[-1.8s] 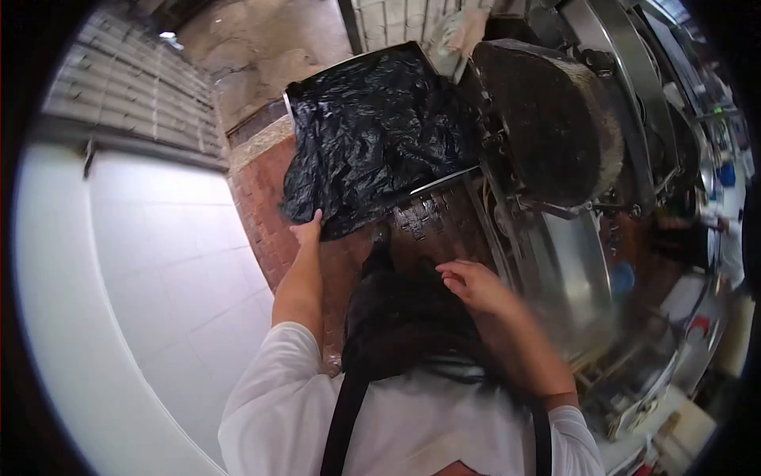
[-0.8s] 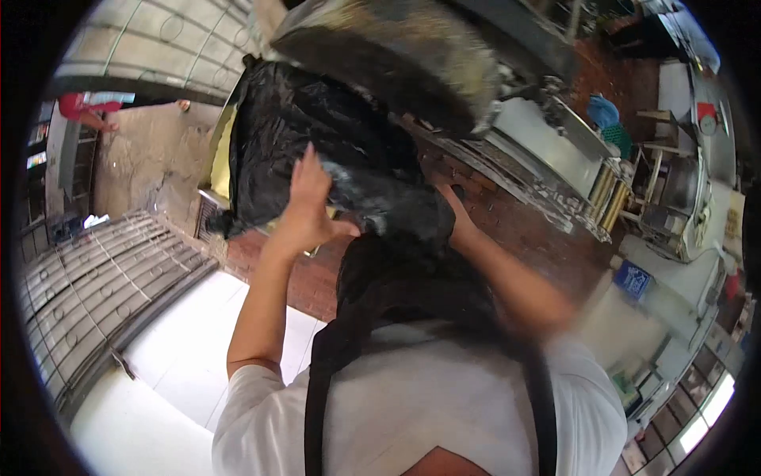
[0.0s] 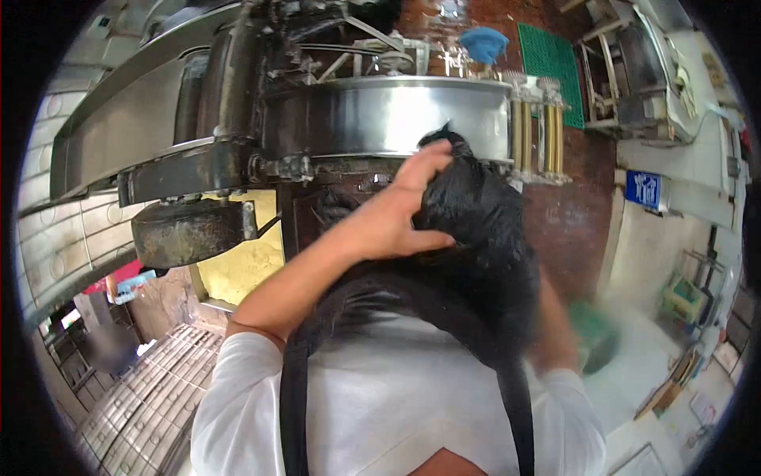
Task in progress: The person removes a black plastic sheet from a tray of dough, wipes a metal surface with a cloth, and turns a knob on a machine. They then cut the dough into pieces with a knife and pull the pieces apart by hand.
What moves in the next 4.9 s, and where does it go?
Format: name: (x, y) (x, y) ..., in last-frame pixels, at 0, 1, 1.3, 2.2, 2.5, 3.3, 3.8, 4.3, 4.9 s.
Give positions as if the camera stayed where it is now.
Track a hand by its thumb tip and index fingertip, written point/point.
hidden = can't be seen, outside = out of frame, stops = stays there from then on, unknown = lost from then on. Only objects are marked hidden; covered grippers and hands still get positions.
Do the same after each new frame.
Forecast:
black plastic sheet: (470, 214) (518, 224) (502, 221) (523, 343) outside (93, 303) (147, 178) hidden hidden
left hand: (444, 223)/(453, 164) (462, 241)/(453, 172) (408, 257)/(391, 202) (387, 281)/(347, 242) (387, 302)/(387, 189) (115, 329)/(113, 316) (160, 153)/(153, 143) (181, 138)/(179, 135) (168, 142)/(168, 139)
right hand: (478, 188)/(483, 174) (446, 234)/(436, 220) (538, 232)/(529, 218) (590, 178)/(554, 174) (489, 148)/(469, 123) (145, 267)/(113, 225) (144, 264)/(112, 230) stops

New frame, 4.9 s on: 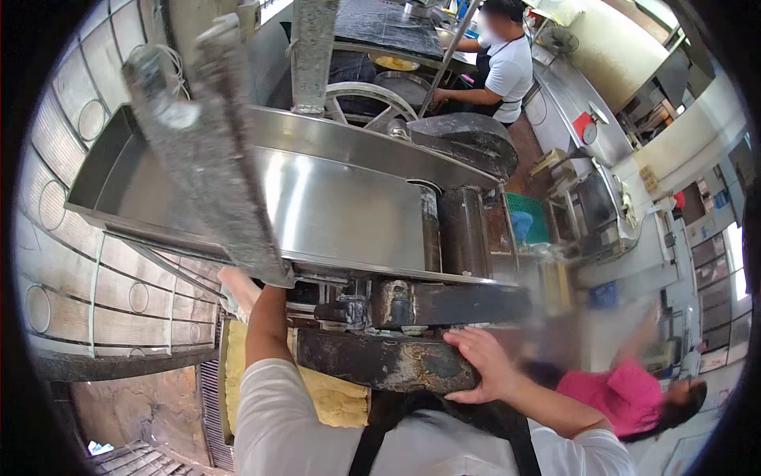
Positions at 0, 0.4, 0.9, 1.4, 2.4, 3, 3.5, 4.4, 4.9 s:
left hand: (281, 252)/(275, 249) (261, 329)/(257, 323) (403, 407)/(396, 407) (469, 365)/(456, 360) (445, 372)/(438, 370) (438, 366)/(433, 364) (441, 382)/(439, 379) (458, 334)/(452, 335) (444, 381)/(442, 377)
right hand: (448, 393)/(458, 341) (470, 398)/(465, 354) (540, 364)/(527, 364) (487, 347)/(479, 339) (433, 316)/(429, 310) (424, 290)/(424, 284) (411, 283)/(414, 279) (460, 350)/(461, 345) (460, 340)/(460, 346)

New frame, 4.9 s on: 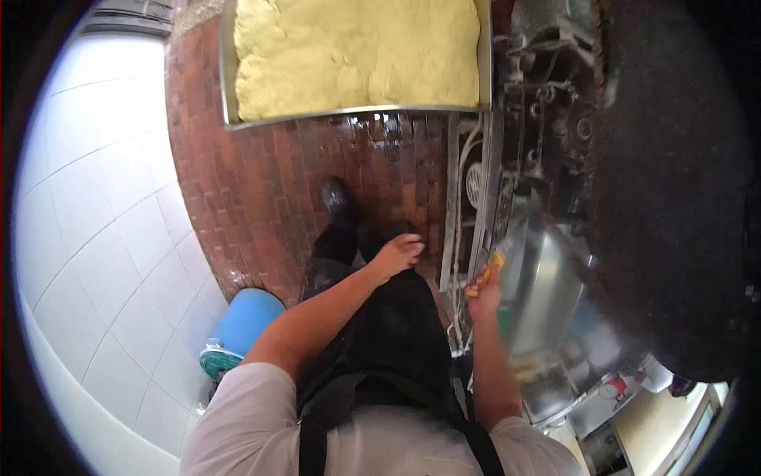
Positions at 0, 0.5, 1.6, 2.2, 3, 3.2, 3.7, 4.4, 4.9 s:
knife with yellow handle: (498, 256) (412, 171) hidden hidden hidden hidden hidden hidden hidden
long stainless steel tray: (541, 280) (541, 280) (541, 280) (551, 278) (528, 352) (534, 365) (530, 367) (538, 366) (536, 370)
left hand: (421, 244)/(421, 238) (339, 216)/(340, 212) (552, 273)/(539, 261) (548, 254)/(543, 248) (517, 382)/(522, 369) (540, 370)/(550, 350) (547, 368)/(555, 338) (547, 372)/(548, 343) (538, 372)/(545, 348)
right hand: (494, 261)/(481, 262) (403, 208)/(403, 212) (527, 332)/(525, 327) (581, 314)/(581, 309) (497, 425)/(499, 425) (495, 414)/(496, 415) (501, 405)/(505, 407) (528, 388)/(533, 397) (523, 393)/(521, 396)

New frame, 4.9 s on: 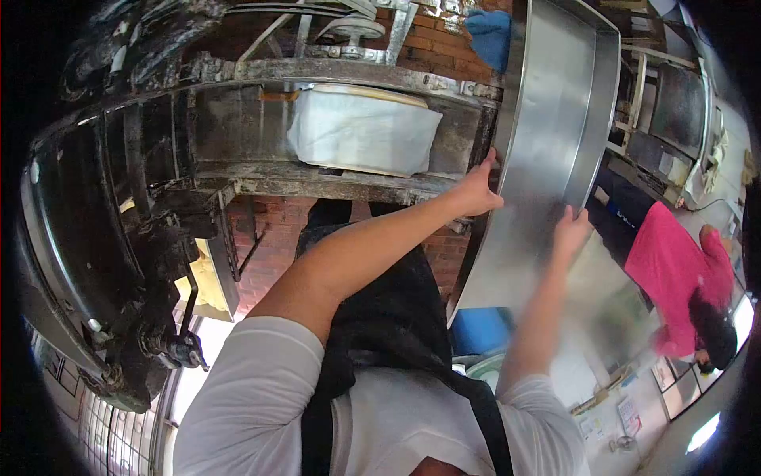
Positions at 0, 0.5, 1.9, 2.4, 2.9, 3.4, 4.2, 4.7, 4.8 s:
white cloth: (363, 131) (363, 131) (359, 149) (384, 144) (456, 128) (535, 159) hidden (746, 215) (746, 215)
left hand: (499, 199)/(486, 149) (402, 118)/(380, 112) (324, 126)/(324, 120) (350, 107)/(361, 112) (436, 76)/(454, 85) (580, 148)/(576, 112) (432, 91)/(429, 91) (463, 137)/(458, 138) (475, 137)/(466, 136)
right hand: (571, 204)/(577, 207) (558, 176)/(578, 165) (391, 126)/(382, 130) (411, 145)/(405, 136) (524, 174)/(527, 136) (603, 227)/(598, 185) unknown

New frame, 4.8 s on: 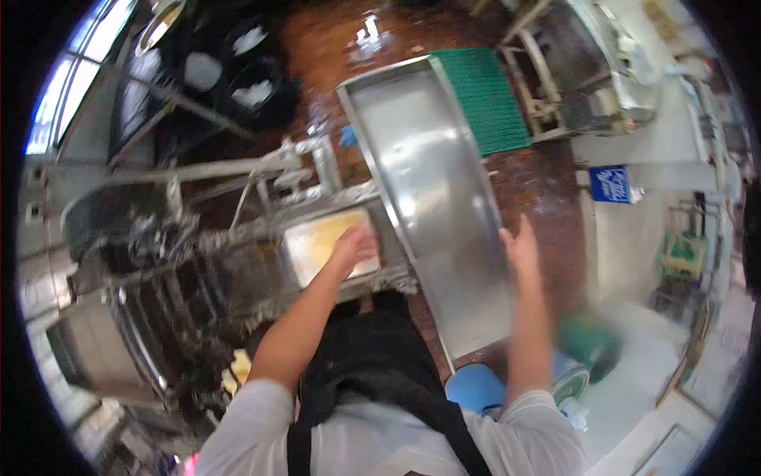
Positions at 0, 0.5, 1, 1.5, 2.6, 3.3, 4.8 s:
long stainless steel tray: (430, 202) (430, 202) (430, 202) (430, 202) (430, 202) (430, 202) (413, 274)
yellow-stained plastic tray: (329, 245) (329, 245) (332, 247) (325, 252) (348, 236) hidden hidden
white plastic tray: hidden hidden hidden hidden (294, 265) (325, 250) (289, 295)
left hand: (363, 223)/(368, 224) (330, 240)/(320, 243) (302, 261)/(295, 265) (287, 265)/(289, 266) (257, 286)/(252, 281) (302, 256)/(289, 249) (372, 303)/(377, 290)
right hand: (509, 222)/(526, 209) (496, 225)/(508, 211) (362, 250)/(375, 242) (365, 246)/(373, 250) (369, 241)/(372, 231) (472, 244)/(484, 224) (503, 243)/(507, 235)

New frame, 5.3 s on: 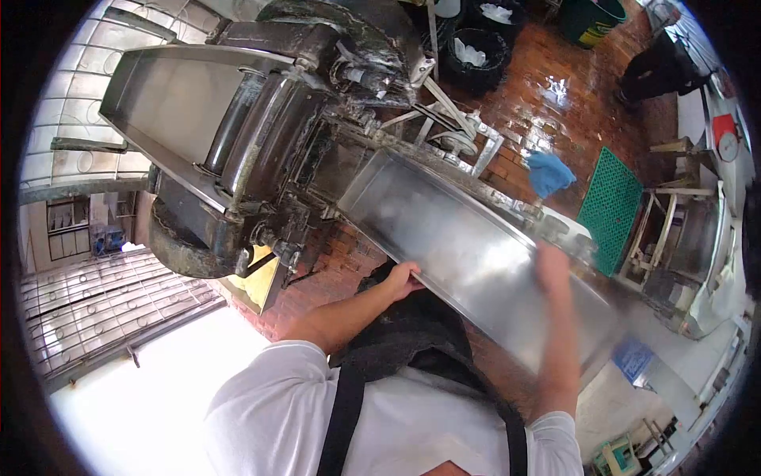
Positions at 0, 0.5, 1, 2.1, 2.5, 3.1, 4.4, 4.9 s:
long stainless steel tray: (470, 256) (421, 205) (412, 194) (407, 224) stops
left hand: (418, 266)/(422, 262) (372, 220)/(374, 221) (365, 207)/(365, 208) (578, 396)/(576, 394) outside (161, 456)/(154, 442) outside (295, 302)/(299, 298)
right hand: (539, 251)/(541, 248) (478, 189)/(478, 185) (456, 173)/(455, 168) (475, 254)/(466, 238) (381, 263)/(375, 243) (320, 264)/(320, 242) (363, 219)/(358, 201) (383, 112)/(382, 75)

